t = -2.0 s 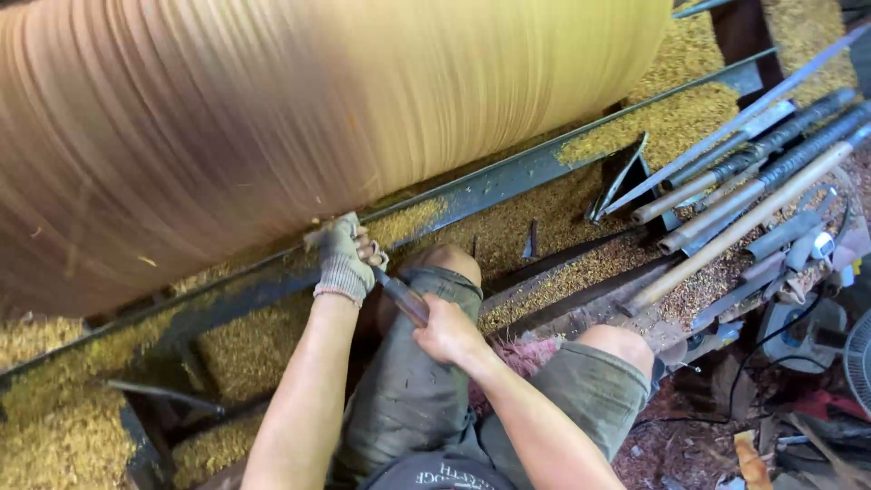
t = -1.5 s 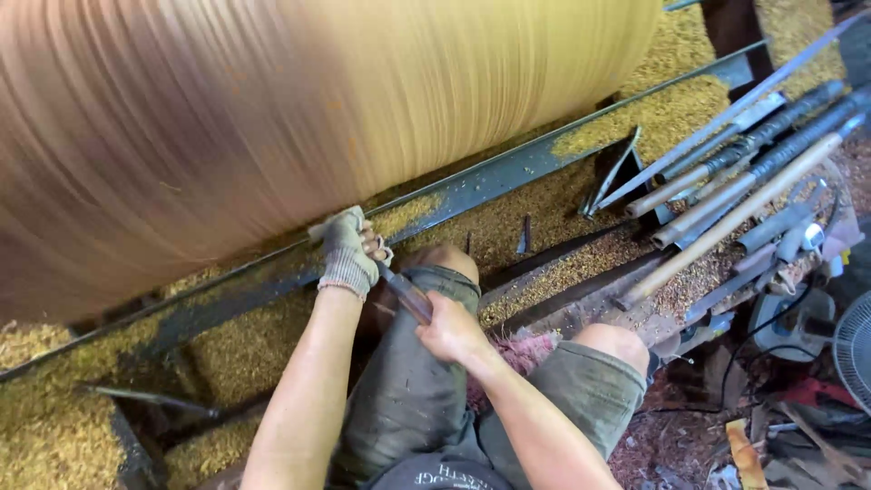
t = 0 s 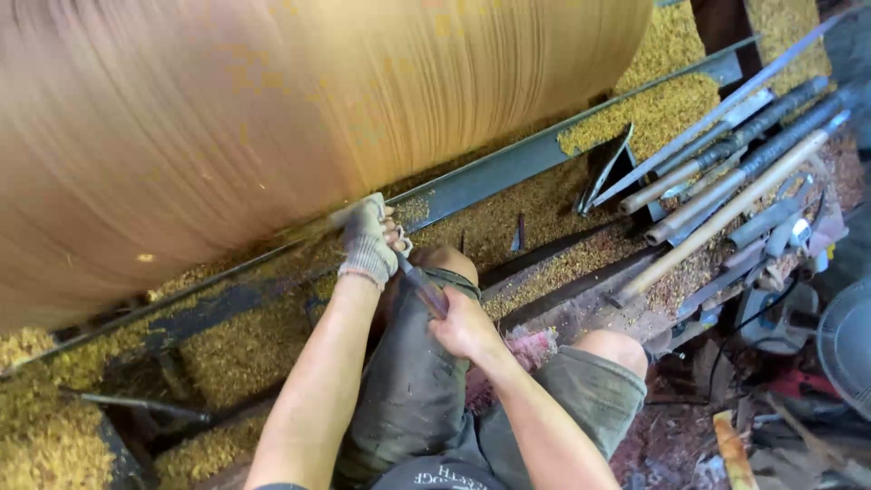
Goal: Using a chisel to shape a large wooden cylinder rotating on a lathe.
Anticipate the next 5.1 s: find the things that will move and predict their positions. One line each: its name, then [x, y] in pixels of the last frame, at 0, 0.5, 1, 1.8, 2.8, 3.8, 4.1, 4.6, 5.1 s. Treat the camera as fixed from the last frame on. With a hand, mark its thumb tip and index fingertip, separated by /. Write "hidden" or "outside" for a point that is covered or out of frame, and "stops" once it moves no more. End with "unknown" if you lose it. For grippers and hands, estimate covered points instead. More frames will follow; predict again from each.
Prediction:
wide flat chisel with dark wooden handle: [407, 268] [409, 266] [409, 264] [423, 259] [404, 262] [392, 265] [394, 267] [385, 265] [375, 267]
left hand: [375, 195]/[387, 208] [383, 202]/[386, 212] [384, 194]/[391, 206] [401, 193]/[409, 198] [379, 191]/[386, 200] [369, 206]/[374, 208] [368, 197]/[372, 208] [356, 206]/[356, 218] [346, 205]/[340, 225]
right hand: [433, 320]/[443, 301] [434, 322]/[444, 300] [434, 322]/[443, 297] [441, 319]/[449, 308] [426, 320]/[438, 307] [420, 319]/[428, 307] [419, 321]/[429, 307] [413, 324]/[424, 311] [405, 326]/[414, 310]

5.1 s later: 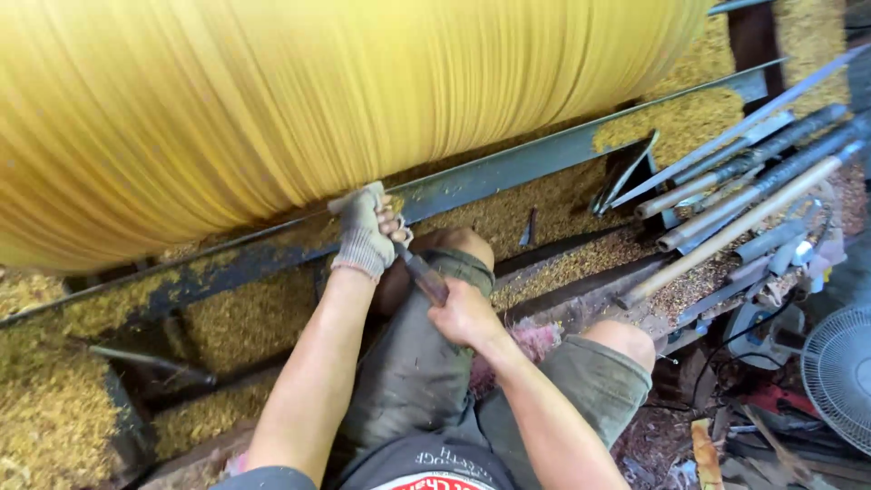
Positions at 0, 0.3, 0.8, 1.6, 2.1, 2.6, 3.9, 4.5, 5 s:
wide flat chisel with dark wooden handle: [404, 255] [396, 262] [387, 268] [373, 270] [374, 270] [381, 265] [424, 257] [453, 260] [431, 259]
left hand: [378, 192]/[372, 211] [373, 205]/[367, 215] [362, 202]/[354, 220] [340, 203]/[342, 219] [351, 211]/[338, 223] [353, 197]/[358, 211] [402, 187]/[408, 199] [429, 194]/[438, 200] [404, 188]/[408, 205]
right hand: [433, 314]/[440, 299] [429, 313]/[436, 298] [422, 315]/[430, 301] [412, 318]/[419, 302] [410, 316]/[419, 300] [417, 314]/[426, 297] [453, 312]/[462, 295] [472, 317]/[480, 301] [452, 316]/[462, 301]

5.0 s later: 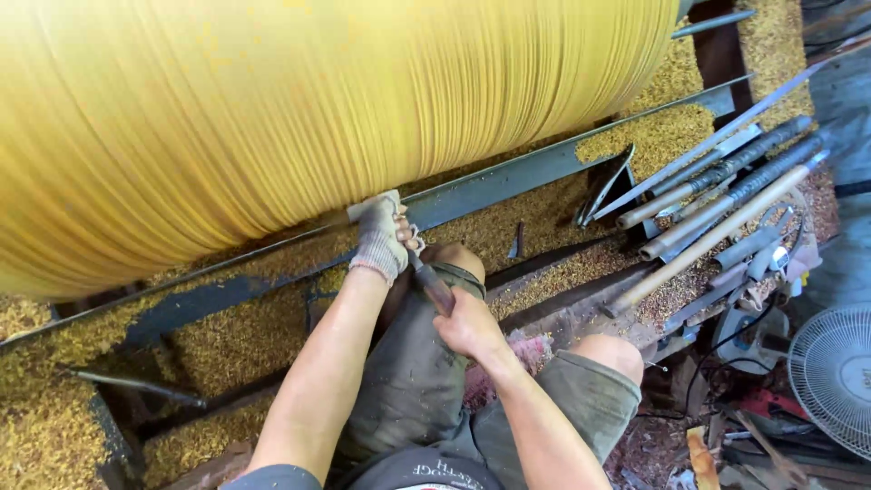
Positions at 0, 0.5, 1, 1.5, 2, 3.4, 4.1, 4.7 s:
wide flat chisel with dark wooden handle: [418, 264] [411, 262] [404, 258] [396, 256] [384, 258] [367, 272] [379, 262] [391, 259]
left hand: [391, 196]/[395, 212] [382, 203]/[388, 212] [377, 198]/[374, 215] [367, 195]/[367, 215] [358, 206]/[359, 216] [338, 211]/[338, 225] [346, 198]/[355, 213] [367, 197]/[370, 209]
right hand: [439, 319]/[448, 305] [431, 319]/[443, 300] [429, 315]/[438, 298] [424, 311]/[433, 294] [419, 312]/[425, 296] [405, 320]/[409, 303] [411, 316]/[418, 296] [421, 309]/[428, 289]

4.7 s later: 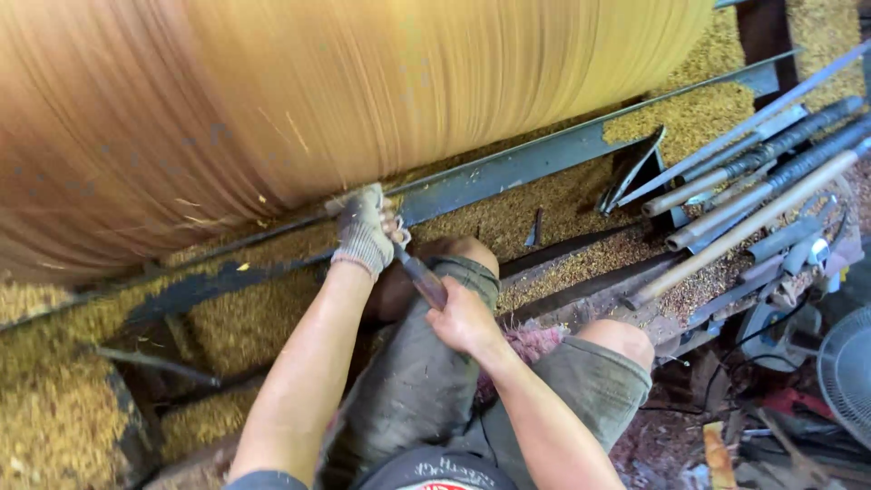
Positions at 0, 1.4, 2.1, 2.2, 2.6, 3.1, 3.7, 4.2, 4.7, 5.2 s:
wide flat chisel with dark wooden handle: [403, 256] [430, 241] [462, 241] [455, 244] [448, 243] [439, 243] [429, 250] [424, 251] [418, 253] [413, 256]
left hand: [380, 189]/[383, 202] [403, 170]/[409, 188] [448, 174]/[452, 181] [445, 178]/[447, 188] [429, 175]/[431, 185] [417, 177]/[423, 186] [406, 183]/[411, 193] [402, 190]/[407, 196] [393, 186]/[397, 197] [389, 195]/[390, 202]
right hand: [431, 309]/[440, 288] [451, 303]/[461, 283] [473, 304]/[482, 288] [472, 303]/[483, 287] [463, 303]/[476, 283] [459, 304]/[469, 289] [453, 304]/[466, 288] [448, 306]/[458, 287] stops

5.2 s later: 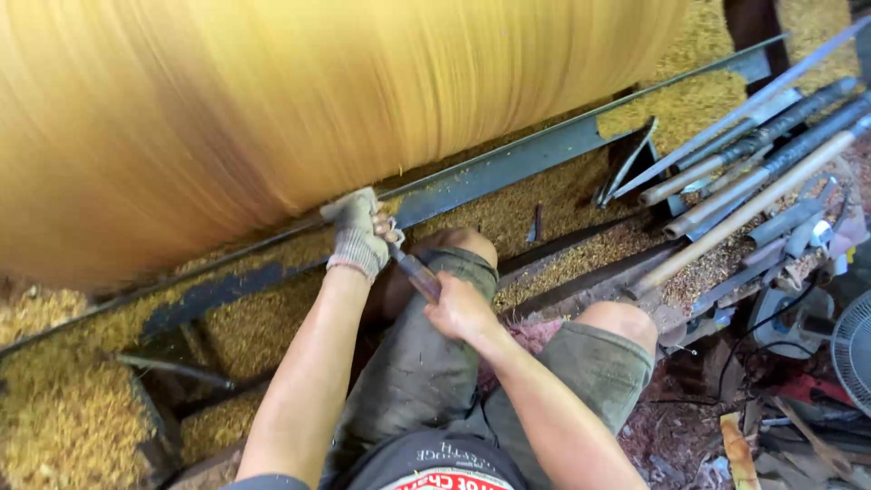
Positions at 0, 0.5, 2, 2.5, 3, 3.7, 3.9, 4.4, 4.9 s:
wide flat chisel with dark wooden handle: [397, 255] [389, 258] [362, 266] [347, 265] [347, 263] [354, 262] [362, 258] [359, 262] [352, 274]
left hand: [371, 196]/[373, 203] [365, 200]/[367, 207] [329, 204]/[338, 214] [312, 212]/[320, 220] [312, 210]/[319, 218] [321, 199]/[329, 211] [334, 196]/[341, 206] [330, 200]/[337, 210] [317, 209]/[325, 222]
right hand: [429, 302]/[438, 285] [423, 305]/[431, 288] [400, 313]/[405, 293] [387, 316]/[391, 294] [386, 312]/[392, 288] [391, 313]/[398, 292] [397, 312]/[405, 292] [395, 313]/[402, 295] [388, 323]/[394, 302]

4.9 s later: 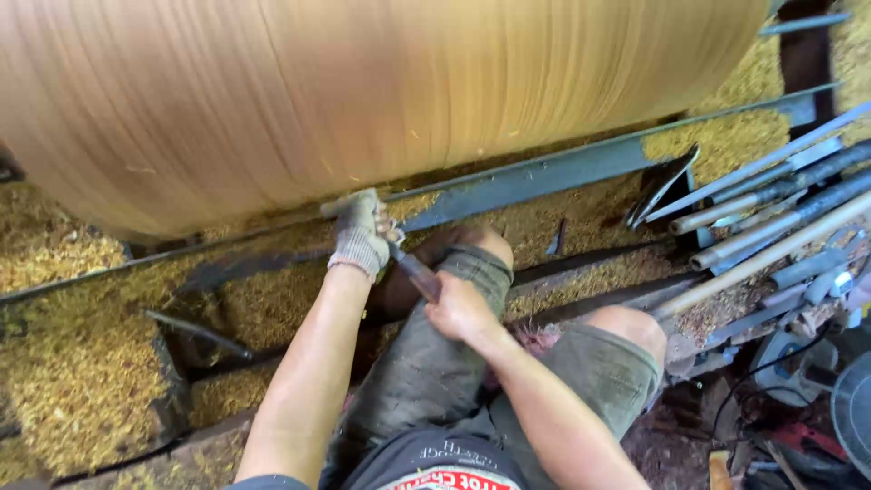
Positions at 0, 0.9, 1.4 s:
wide flat chisel with dark wooden handle: [397, 255] [379, 260] [380, 251]
left hand: [371, 189]/[378, 202] [357, 204]/[358, 213] [358, 197]/[358, 206]

